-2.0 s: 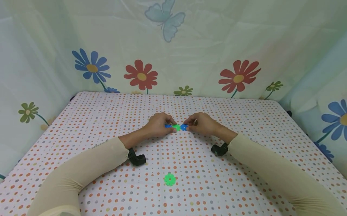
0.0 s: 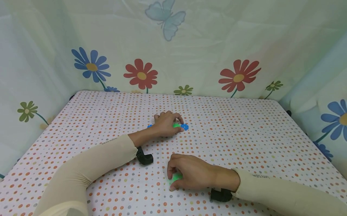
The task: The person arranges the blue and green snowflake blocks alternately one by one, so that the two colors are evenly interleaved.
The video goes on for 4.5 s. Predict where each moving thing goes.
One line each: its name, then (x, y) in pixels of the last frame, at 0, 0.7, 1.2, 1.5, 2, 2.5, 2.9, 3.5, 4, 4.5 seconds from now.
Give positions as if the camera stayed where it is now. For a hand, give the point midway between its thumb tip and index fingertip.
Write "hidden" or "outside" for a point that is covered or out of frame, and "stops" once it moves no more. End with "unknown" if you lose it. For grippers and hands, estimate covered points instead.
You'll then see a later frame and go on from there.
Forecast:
green snowflake block: (174, 178) (187, 178) (197, 177) (200, 180) (201, 182) (202, 183) (201, 179) (200, 176) (201, 165) (202, 151)
right hand: (178, 185) (191, 182) (195, 183) (198, 184) (205, 186) (206, 187) (205, 182) (205, 176) (207, 166) (209, 152)

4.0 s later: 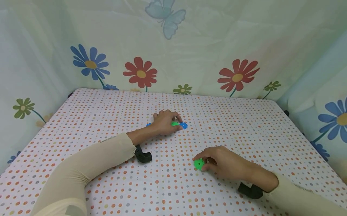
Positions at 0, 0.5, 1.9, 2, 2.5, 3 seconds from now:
green snowflake block: (200, 164) (201, 150) (192, 125) stops
right hand: (205, 164) (207, 151) (199, 125) stops

